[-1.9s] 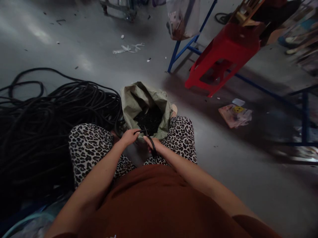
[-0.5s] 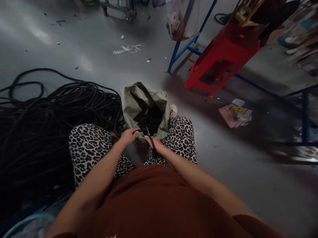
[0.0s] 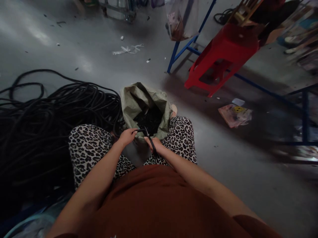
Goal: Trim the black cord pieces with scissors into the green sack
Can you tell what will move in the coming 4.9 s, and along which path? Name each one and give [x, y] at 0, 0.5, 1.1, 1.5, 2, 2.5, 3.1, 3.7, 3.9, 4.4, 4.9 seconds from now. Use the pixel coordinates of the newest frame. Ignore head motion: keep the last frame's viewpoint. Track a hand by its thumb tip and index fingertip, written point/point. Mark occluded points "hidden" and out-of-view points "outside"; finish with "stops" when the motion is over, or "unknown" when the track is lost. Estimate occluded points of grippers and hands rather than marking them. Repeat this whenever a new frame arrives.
black-handled scissors: [150, 139] [150, 139] [151, 138] [152, 135] [150, 135] [150, 131] [152, 133] [152, 134] [152, 134] [152, 135] [153, 136]
long black cord: [137, 131] [137, 131] [137, 130] [136, 127] [135, 122] [138, 126] [141, 128] stops
left hand: [136, 132]/[138, 130] [136, 132]/[138, 130] [136, 132]/[138, 130] [135, 129]/[137, 127] [134, 125]/[136, 122] [138, 128]/[140, 125] [141, 131]/[143, 127] stops
right hand: [144, 137]/[147, 146] [144, 137]/[147, 146] [145, 137]/[148, 144] [146, 135]/[147, 141] [143, 136]/[144, 141] [143, 133]/[145, 138] [146, 132]/[149, 140] [146, 133]/[148, 142] [147, 134]/[149, 142] [147, 135]/[150, 144] [147, 136]/[150, 145]

